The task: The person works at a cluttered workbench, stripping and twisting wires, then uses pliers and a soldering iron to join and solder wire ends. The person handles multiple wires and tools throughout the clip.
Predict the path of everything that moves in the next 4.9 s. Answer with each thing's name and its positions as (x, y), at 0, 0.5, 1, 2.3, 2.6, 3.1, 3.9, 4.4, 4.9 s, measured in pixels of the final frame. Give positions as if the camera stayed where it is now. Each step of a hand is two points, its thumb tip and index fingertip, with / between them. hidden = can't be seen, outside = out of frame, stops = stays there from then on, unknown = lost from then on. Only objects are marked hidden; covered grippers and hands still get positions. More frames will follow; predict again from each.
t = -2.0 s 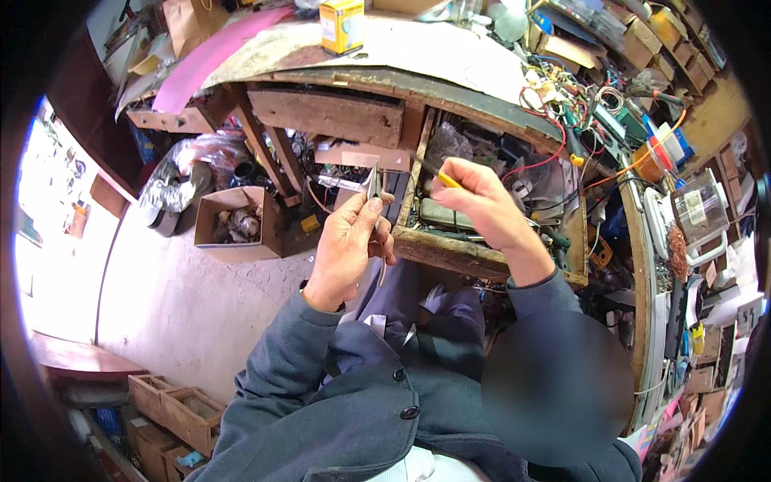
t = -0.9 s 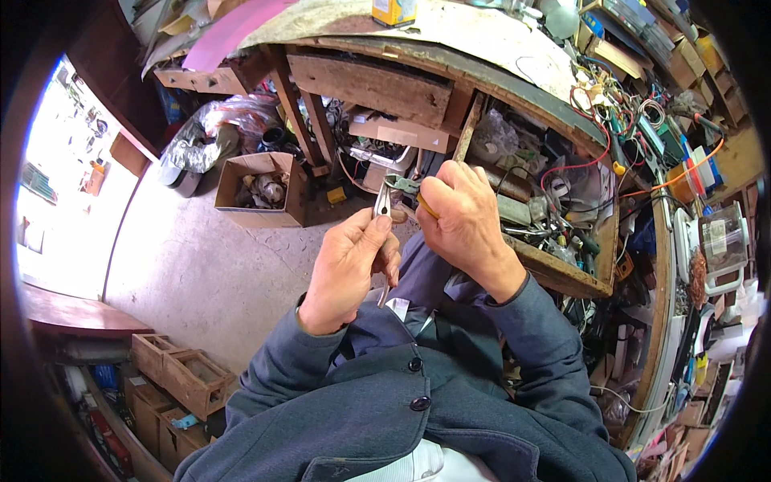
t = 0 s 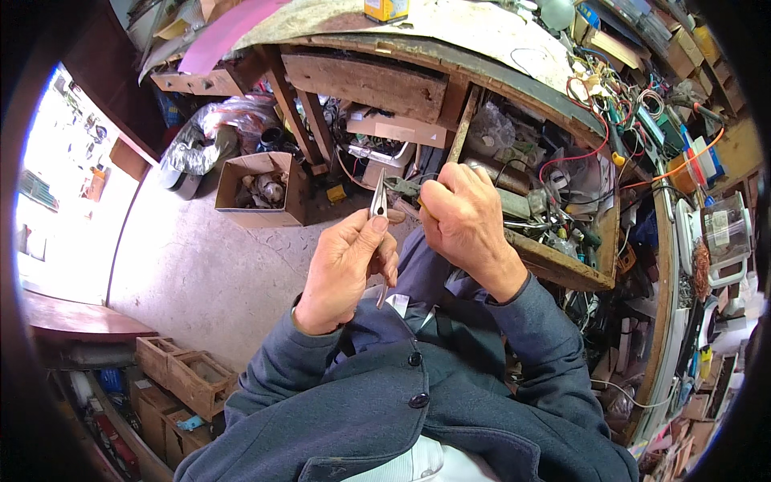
steel needle-nose pliers: (379, 206) (383, 205) (378, 207) (333, 212) (334, 214) (343, 220) (350, 217) stops
yellow-handled wire cutters: (417, 195) (419, 206) (414, 206) (471, 163) (443, 172) (279, 114) (402, 162) (395, 173) (405, 160)
short thin dark wire: hidden hidden hidden hidden hidden hidden (373, 204) (379, 222) (379, 226)
left hand: (380, 216)/(401, 218) (381, 217)/(406, 221) (378, 217)/(403, 219) (349, 215)/(366, 223) (342, 216)/(359, 223) (351, 224)/(366, 233) (357, 221)/(374, 231) (353, 224)/(364, 233) (358, 222)/(371, 233)
right hand: (431, 206)/(439, 206) (411, 222)/(427, 226) (403, 225)/(418, 225) (445, 179)/(459, 181) (421, 190)/(438, 194) (289, 124)/(307, 125) (368, 201)/(379, 185) (372, 207)/(379, 195) (373, 198)/(408, 191)

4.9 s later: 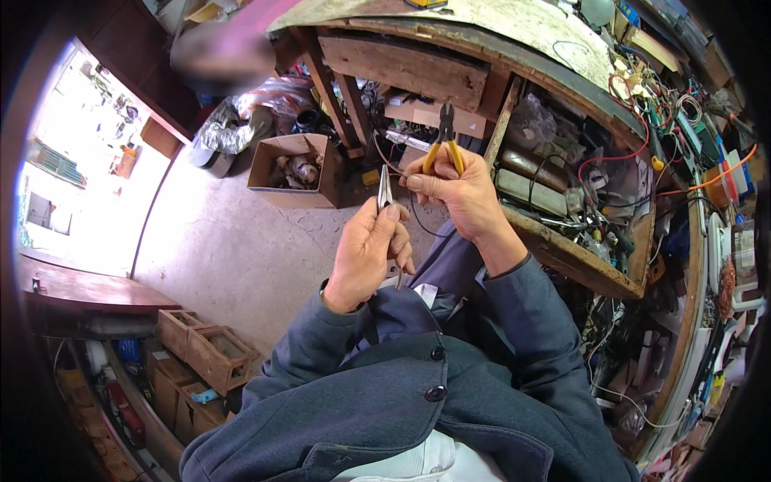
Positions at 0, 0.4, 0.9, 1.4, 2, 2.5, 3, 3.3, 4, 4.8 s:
steel needle-nose pliers: (384, 201) (389, 205) (393, 206) (402, 209) (394, 205) (401, 206) (386, 212) (383, 218) (393, 200) (389, 196)
yellow-handled wire cutters: (445, 146) (433, 151) (419, 165) (418, 154) (436, 142) (419, 146) (475, 108) (406, 126) (470, 134) (467, 163)
short thin dark wire: (414, 212) (404, 186) (402, 181) (388, 187) (402, 174) (391, 183) (415, 184) (407, 192) (434, 179) (420, 175)
left hand: (393, 207)/(406, 219) (399, 211)/(409, 221) (401, 215)/(408, 218) (409, 218)/(416, 227) (404, 214)/(415, 222) (412, 216)/(419, 227) (398, 222)/(408, 230) (395, 227)/(404, 237) (398, 210)/(412, 226) (394, 204)/(410, 214)
right hand: (410, 183)/(446, 178) (407, 178)/(428, 182) (413, 177)/(432, 181) (419, 167)/(424, 162) (414, 170)/(419, 163) (420, 163)/(437, 163) (471, 123)/(479, 125) (411, 142)/(419, 145) (468, 130)/(454, 122) (431, 189)/(429, 180)

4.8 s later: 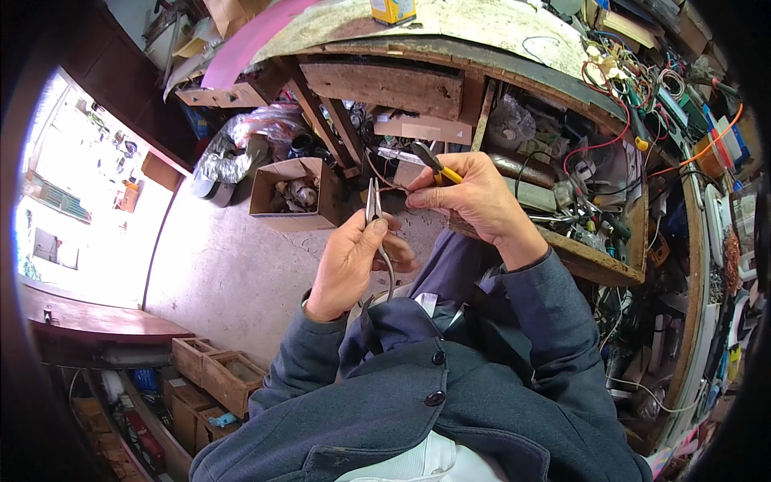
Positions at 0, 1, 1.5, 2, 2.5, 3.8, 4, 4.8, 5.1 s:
steel needle-nose pliers: (373, 212) (393, 226) (391, 229) (390, 221) (396, 224) (380, 221) (376, 220) (383, 221) (384, 222)
yellow-handled wire cutters: (443, 172) (427, 195) (424, 201) (432, 192) (424, 189) (441, 161) (419, 182) (418, 187) (413, 200)
short thin dark wire: (400, 189) (398, 200) (395, 200) (397, 197) (398, 198) (373, 179) (370, 179) (386, 192) (386, 199)
left hand: (378, 219)/(396, 227) (396, 235)/(401, 223) (396, 235)/(406, 240) (389, 225)/(407, 243) (403, 231)/(408, 240) (388, 228)/(403, 243) (382, 226)/(397, 242) (386, 227)/(399, 245) (389, 229)/(400, 245)
right hand: (411, 201)/(409, 192) (422, 207)/(424, 192) (417, 205)/(414, 193) (401, 208)/(402, 200) (406, 203)/(407, 211) (418, 173)/(426, 178) (392, 204)/(391, 192) (391, 200)/(392, 191) (393, 210)/(397, 203)

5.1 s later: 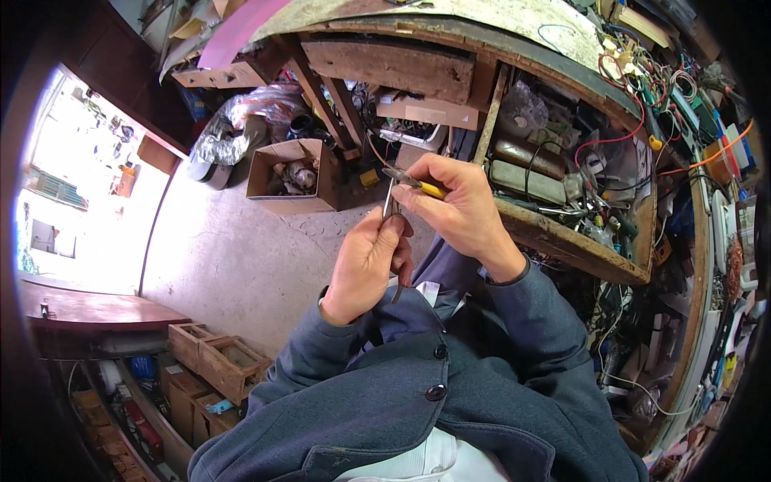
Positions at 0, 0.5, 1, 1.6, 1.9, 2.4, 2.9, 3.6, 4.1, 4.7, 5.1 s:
steel needle-nose pliers: (390, 210) (389, 212) (376, 209) (371, 209) (372, 209) (373, 206) (378, 206) (376, 208) (371, 209) (391, 216) (357, 202)
yellow-handled wire cutters: (422, 187) (408, 189) (452, 144) (412, 173) (408, 173) (417, 167) (411, 178) (391, 177) (408, 179) (430, 158) (423, 174)
short thin dark wire: (393, 184) (373, 197) (376, 181) (379, 184) (377, 180) (383, 182) (383, 179) (378, 182) (374, 183) (396, 168) (392, 184)
left hand: (396, 217)/(406, 233) (400, 215)/(406, 226) (387, 219)/(399, 236) (378, 217)/(392, 234) (381, 218)/(391, 235) (382, 214)/(392, 230) (387, 213)/(394, 228) (385, 216)/(391, 231) (381, 218)/(391, 233) (399, 223)/(408, 223) (387, 193)/(390, 177)
right hand: (401, 197)/(405, 189) (400, 196)/(417, 186) (441, 149)/(448, 147) (390, 193)/(382, 183) (385, 195)/(381, 184) (392, 191)/(395, 181) (389, 190)/(394, 180) (397, 172)/(408, 166) (389, 198)/(386, 185) (405, 171)/(409, 166) (405, 186)/(408, 177)

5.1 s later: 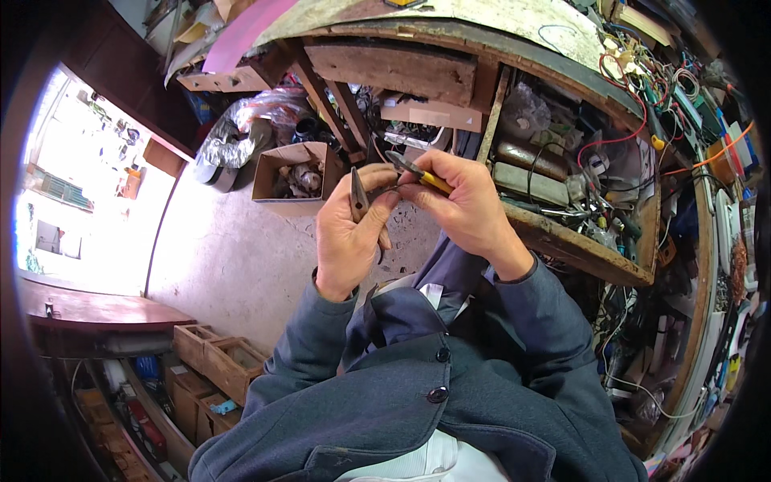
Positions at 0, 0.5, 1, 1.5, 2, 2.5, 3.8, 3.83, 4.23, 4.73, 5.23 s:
steel needle-nose pliers: (359, 205) (358, 211) (355, 210) (358, 223) (353, 225) (344, 224) (328, 231) (328, 231) (326, 234) (337, 224) (351, 214)
yellow-handled wire cutters: (424, 176) (417, 189) (410, 212) (409, 209) (397, 216) (397, 218) (387, 217) (387, 216) (395, 183) (568, 53) (587, 68)
short thin dark wire: (393, 187) (395, 202) (398, 199) (389, 198) (380, 197) (381, 201) hidden hidden (382, 216) (403, 224) (451, 201)
left hand: (388, 195)/(391, 180) (388, 210)/(392, 201) (386, 205)/(394, 199) (387, 219)/(393, 215) (383, 222)/(387, 214) (377, 219)/(382, 213) (363, 222)/(364, 225) (361, 223)/(362, 226) (352, 229)/(354, 234) (369, 223)/(369, 225) (395, 203)/(400, 202)
right hand: (405, 188)/(408, 179) (408, 203)/(415, 188) (412, 212)/(411, 197) (415, 216)/(414, 199) (402, 229)/(417, 216) (402, 227)/(420, 218) (393, 225)/(407, 216) (395, 222)/(408, 213) (392, 193)/(408, 187) (563, 57)/(568, 48) (636, 131)/(635, 123)

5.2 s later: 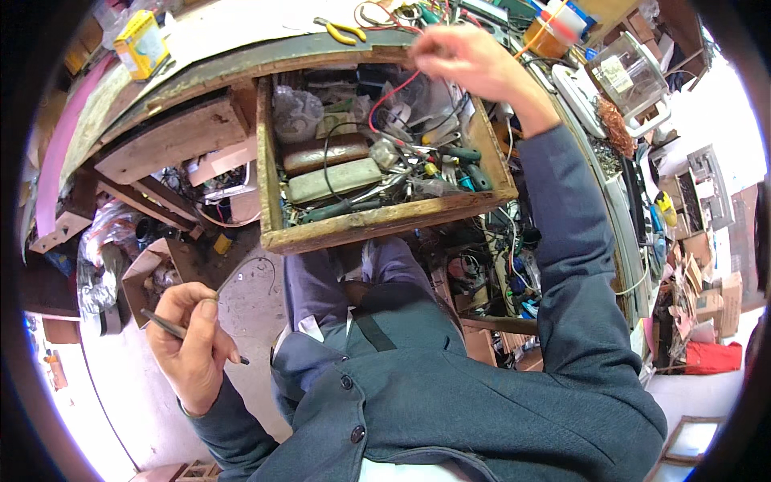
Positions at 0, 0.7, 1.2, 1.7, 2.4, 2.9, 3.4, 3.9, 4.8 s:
steel needle-nose pliers: (176, 331) (195, 313) (198, 314) (201, 310) (204, 286) (205, 230) (239, 233) (235, 229) (235, 226)
short thin dark wire: (249, 260) (270, 256) (270, 259) (267, 254) (262, 248) (291, 228) (319, 211) (316, 207) (295, 221)
slim silver metal tool: hidden hidden hidden hidden hidden hidden (492, 142) (389, 167) (331, 206)
left hand: (202, 298)/(208, 291) (223, 286)/(228, 279) (222, 287)/(227, 282) (223, 283)/(228, 277) (233, 268)/(239, 266) (240, 204)/(252, 199) (267, 228)/(266, 229) stops
right hand: (424, 63)/(420, 55) (454, 175)/(468, 166) (479, 151)/(459, 135) (466, 161)/(472, 162) (475, 165)/(479, 164) (473, 152)/(479, 153) (487, 137)/(468, 114) (380, 159)/(360, 158) (340, 205)/(318, 201)

